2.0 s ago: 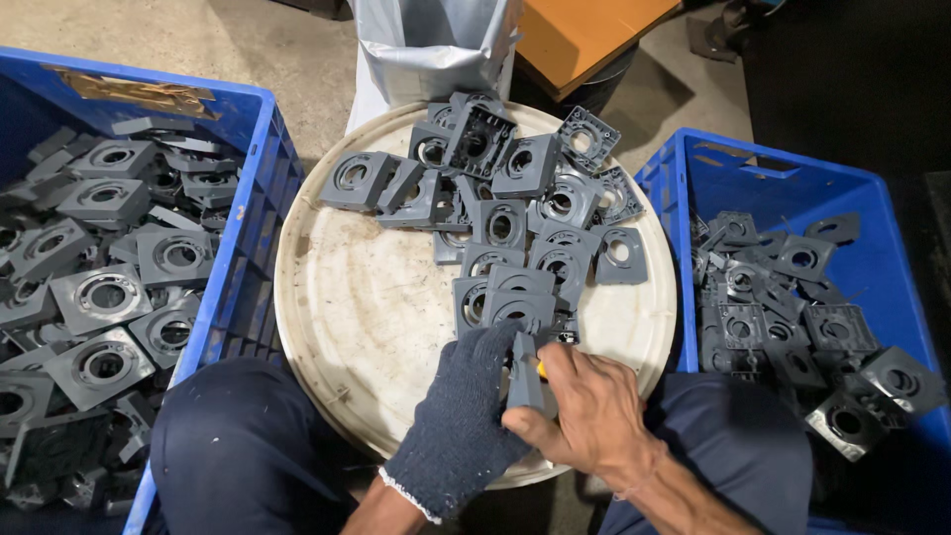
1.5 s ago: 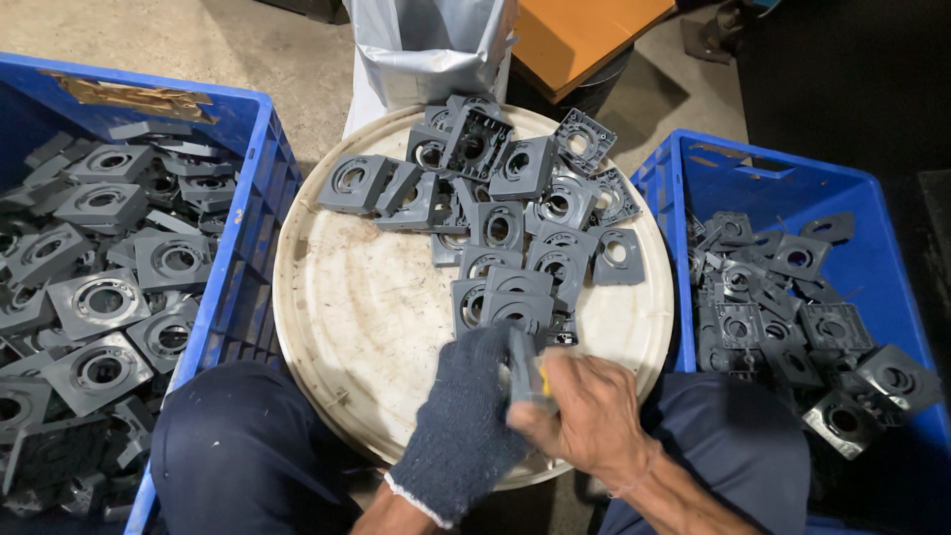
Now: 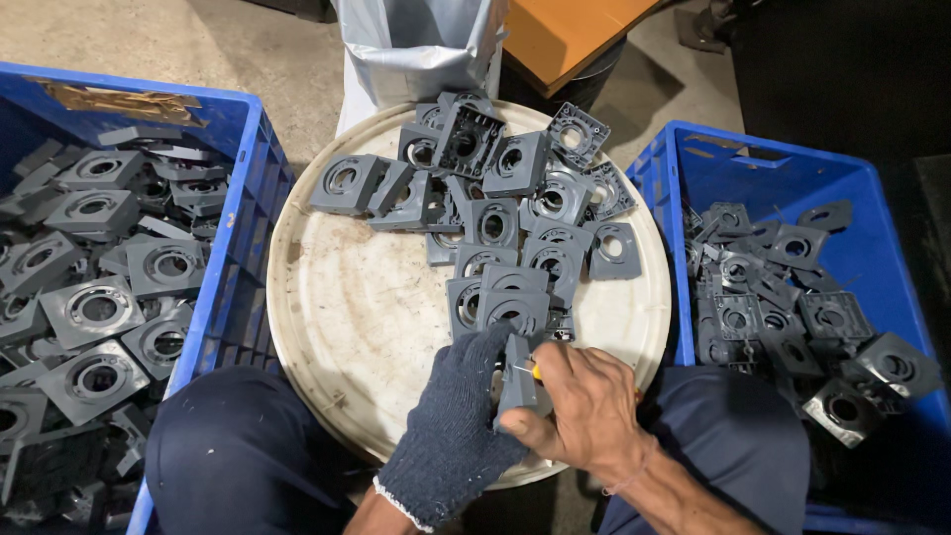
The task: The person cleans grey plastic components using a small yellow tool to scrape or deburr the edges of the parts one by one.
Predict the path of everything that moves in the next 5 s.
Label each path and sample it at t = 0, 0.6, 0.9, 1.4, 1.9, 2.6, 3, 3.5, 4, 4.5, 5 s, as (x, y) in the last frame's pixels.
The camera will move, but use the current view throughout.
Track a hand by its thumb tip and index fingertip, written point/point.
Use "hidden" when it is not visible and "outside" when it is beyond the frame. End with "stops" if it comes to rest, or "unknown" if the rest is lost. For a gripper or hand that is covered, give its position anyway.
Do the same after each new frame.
yellow utility knife: (539, 372) (559, 395) (555, 412) (576, 405) (554, 355) (516, 420) (545, 346) (523, 434) (581, 391) (532, 372) (558, 358)
grey square plastic part: (517, 380) (516, 364) (505, 360) (523, 346) (489, 375) (495, 374) (513, 389) (506, 381) (515, 370) (485, 380) (385, 319)
left hand: (523, 429)/(501, 324) (527, 406)/(496, 306) (522, 405)/(482, 307) (511, 381)/(471, 318) (537, 444)/(502, 315) (539, 452)/(501, 307) (552, 491)/(530, 328) (544, 482)/(517, 319) (494, 347)/(486, 298) (465, 355)/(469, 312) (386, 320)/(356, 256)
right hand: (512, 417)/(549, 388) (510, 421)/(542, 395) (505, 405)/(519, 350) (535, 394)/(550, 380) (562, 362)/(548, 346) (526, 428)/(519, 403) (555, 349)/(546, 340) (537, 446)/(531, 423) (552, 343)/(531, 363) (507, 430)/(540, 365) (529, 366)/(549, 369)

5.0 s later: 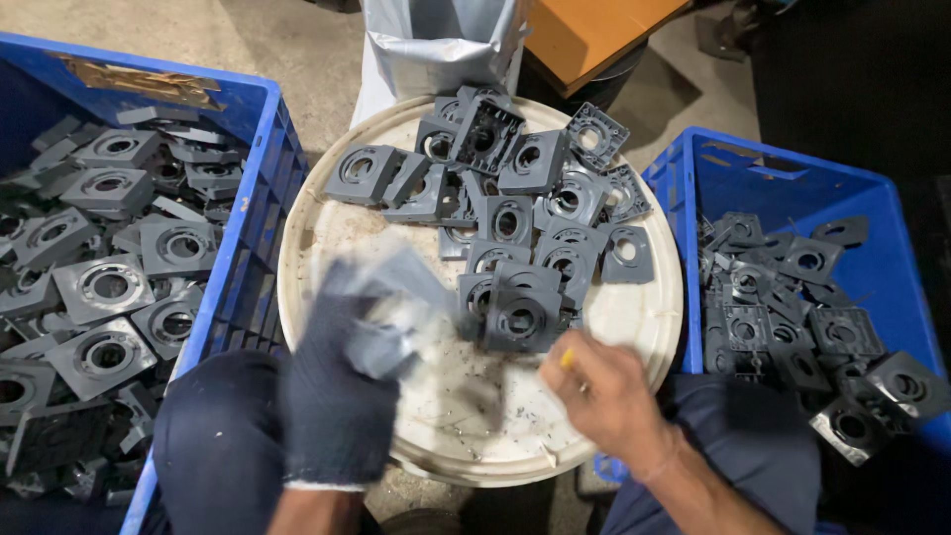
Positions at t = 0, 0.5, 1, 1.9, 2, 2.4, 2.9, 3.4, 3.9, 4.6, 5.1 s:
yellow utility knife: (568, 358) (553, 320) (592, 373) (513, 386) (512, 406) (514, 395) (511, 414) (511, 419) (567, 359) (543, 365) (535, 396)
grey square plastic part: (522, 320) (510, 316) (548, 392) (490, 352) (490, 358) (496, 358) (495, 367) (496, 368) (509, 355) (523, 377) (511, 370)
left hand: (399, 311)/(372, 245) (496, 370)/(473, 309) (524, 418)/(525, 336) (534, 444)/(496, 297) (528, 445)/(495, 294) (532, 441)/(505, 301) (527, 454)/(504, 303) (535, 483)/(508, 312) (536, 411)/(479, 288) (546, 433)/(521, 319) (535, 431)/(509, 315)
right hand: (538, 364)/(558, 369) (520, 336)/(546, 293) (554, 350)/(549, 349) (530, 393)/(520, 380) (524, 410)/(516, 393) (542, 405)/(526, 378) (535, 419)/(523, 394) (525, 413)/(517, 396) (515, 367)/(532, 375) (511, 433)/(547, 356) (508, 411)/(547, 402)

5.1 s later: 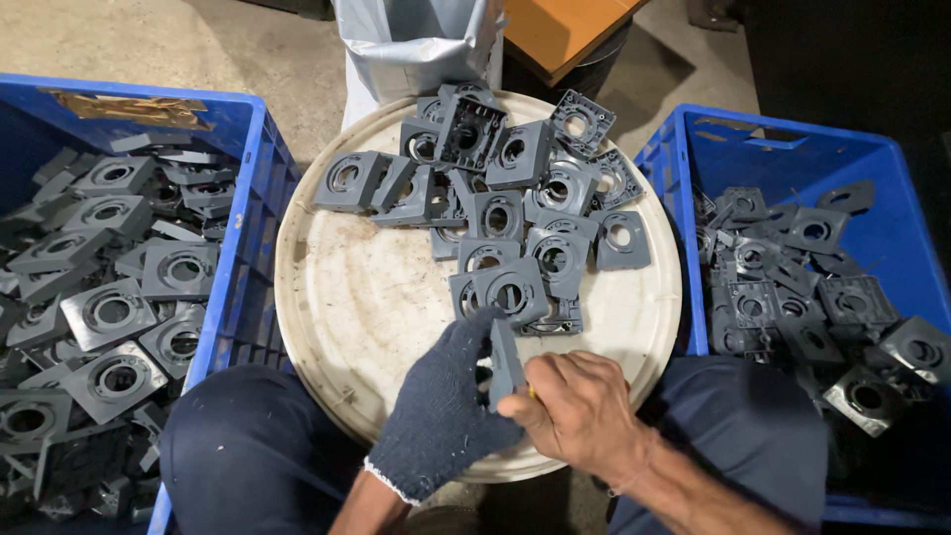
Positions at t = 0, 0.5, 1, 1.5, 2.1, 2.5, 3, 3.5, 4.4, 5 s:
yellow utility knife: (532, 391) (535, 367) (559, 378) (555, 316) (523, 355) (561, 315) (554, 292) (565, 302) (525, 338) (515, 381)
grey square plastic part: (504, 367) (514, 376) (510, 354) (497, 361) (481, 355) (390, 296) (289, 250) (168, 195) stops
grey square plastic part: (510, 294) (510, 294) (510, 294) (510, 294) (510, 294) (510, 294) (507, 297) (505, 303) (503, 355) (486, 350)
left hand: (533, 425)/(500, 312) (536, 434)/(504, 319) (540, 435)/(487, 291) (485, 342)/(491, 317) (451, 343)/(457, 313) (417, 329)/(382, 288) (511, 389)/(477, 287) (500, 342)/(488, 281) (519, 402)/(487, 300) (516, 380)/(475, 288)
right hand: (504, 408)/(546, 396) (501, 423)/(544, 365) (520, 391)/(557, 395) (538, 334)/(543, 312) (486, 411)/(538, 357) (535, 318)/(557, 323) (520, 303)/(529, 287) (530, 299)/(550, 286) (486, 409)/(534, 338) (487, 403)/(533, 388)

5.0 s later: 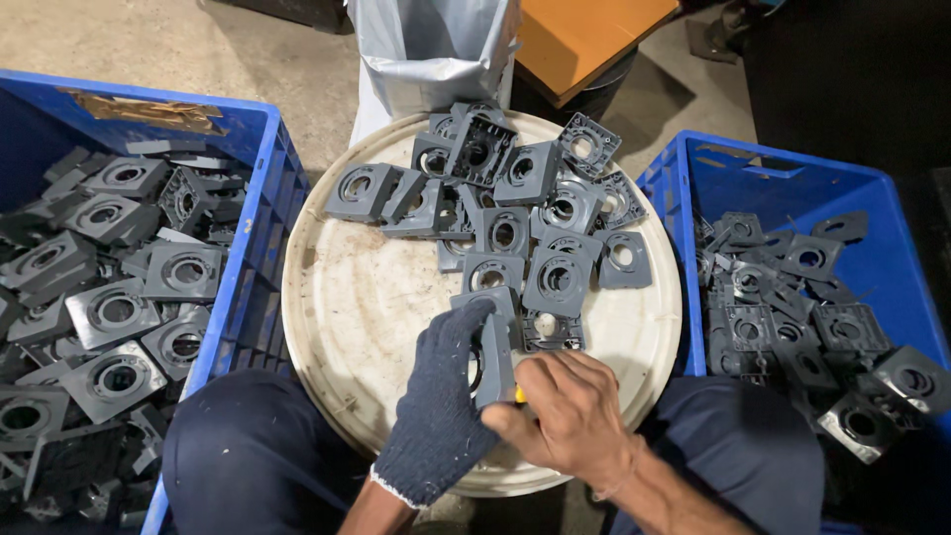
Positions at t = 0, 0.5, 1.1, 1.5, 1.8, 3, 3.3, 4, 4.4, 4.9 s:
yellow utility knife: (520, 394) (537, 342) (541, 355) (505, 422) (522, 429) (536, 364) (529, 371) (532, 383) (529, 361) (541, 394)
grey square plastic part: (492, 363) (503, 379) (502, 378) (492, 374) (487, 389) (517, 378) (510, 378) (502, 361) (509, 371) (505, 361)
left hand: (521, 393)/(484, 301) (548, 465)/(513, 324) (542, 484)/(514, 322) (539, 479)/(512, 320) (474, 333)/(494, 323) (542, 440)/(510, 328) (526, 431)/(500, 326) (528, 409)/(483, 307) (531, 426)/(496, 322) (534, 411)/(487, 293)
right hand: (493, 415)/(536, 402) (548, 345)/(539, 342) (553, 361)/(538, 351) (521, 415)/(508, 407) (492, 438)/(498, 387) (498, 436)/(545, 369) (496, 426)/(544, 382) (498, 407)/(543, 393) (494, 419)/(541, 365) (499, 411)/(548, 406)

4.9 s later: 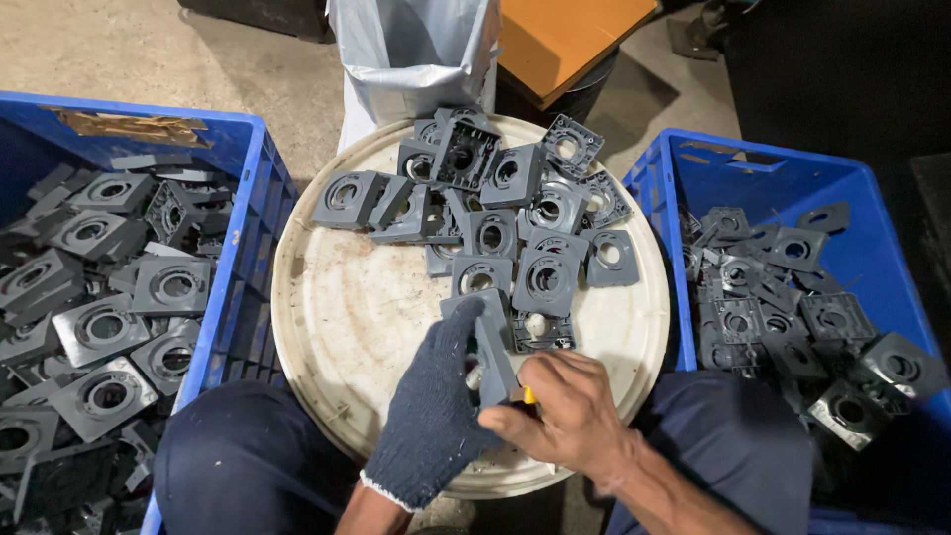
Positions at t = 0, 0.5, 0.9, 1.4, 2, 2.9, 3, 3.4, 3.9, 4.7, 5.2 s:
yellow utility knife: (529, 394) (551, 334) (516, 354) (516, 381) (497, 315) (534, 355) (528, 358) (506, 366) (514, 369) (510, 393) (514, 422)
grey square plastic part: (493, 363) (508, 393) (468, 357) (458, 350) hidden hidden hidden hidden hidden hidden hidden
grey square plastic part: (474, 314) (474, 314) (474, 314) (474, 314) (478, 319) (482, 362) (493, 370) (487, 374) (488, 361) (485, 368) (466, 370)
left hand: (524, 411)/(473, 296) (494, 364)/(492, 340) (441, 341)/(442, 313) (427, 344)/(418, 319) (502, 383)/(455, 294) (522, 401)/(473, 297) (532, 418)/(487, 305) (508, 415)/(472, 326) (507, 400)/(472, 313) (499, 414)/(469, 312) (429, 337)/(467, 331)
right hand: (488, 412)/(537, 405) (522, 348)/(531, 334) (480, 403)/(525, 354) (486, 387)/(526, 377) (485, 322)/(501, 288) (512, 378)/(520, 336) (499, 414)/(526, 353) (473, 421)/(517, 367) (475, 415)/(521, 374) (476, 408)/(519, 399) (484, 416)/(496, 387)

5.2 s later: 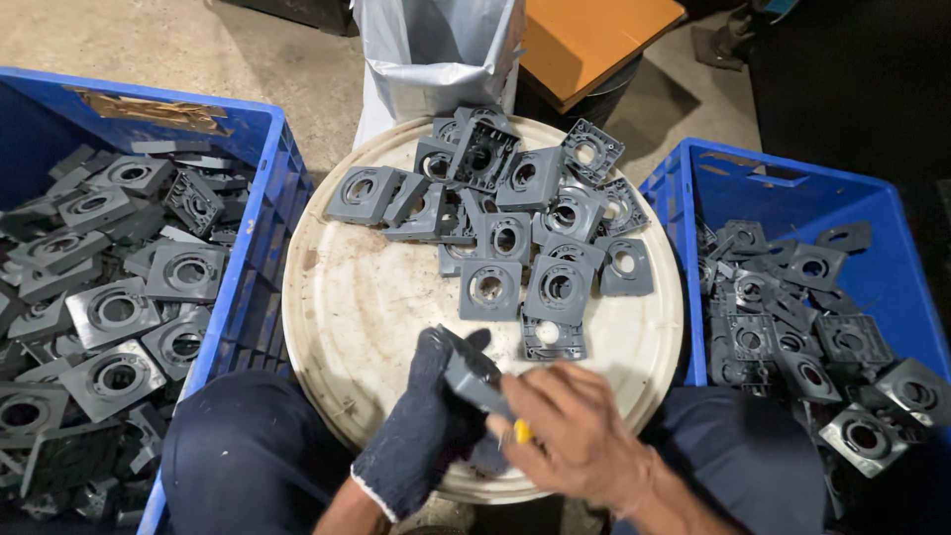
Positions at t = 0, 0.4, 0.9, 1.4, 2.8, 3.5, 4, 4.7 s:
yellow utility knife: (523, 431) (521, 405) (518, 376) (538, 356) (525, 375) (553, 369) (588, 370) hidden
grey square plastic part: (475, 374) (453, 357) (493, 390) (494, 390) (471, 376) (416, 336) hidden hidden
grey ribbed square plastic part: (553, 334) (553, 334) (553, 334) (553, 334) (553, 334) (553, 334) (547, 339) (485, 349)
left hand: (440, 339)/(478, 334) (494, 406)/(480, 310) (533, 474)/(506, 329) (528, 486)/(512, 328) (452, 338)/(461, 315) (401, 324)/(401, 312) (467, 359)/(453, 309) (519, 400)/(474, 298)
right hand: (493, 423)/(506, 394) (560, 351)/(542, 329) (527, 381)/(523, 371) (546, 364)/(537, 356) (507, 406)/(525, 358) (530, 365)/(552, 366) (547, 369)/(550, 348) (548, 361)/(537, 332)

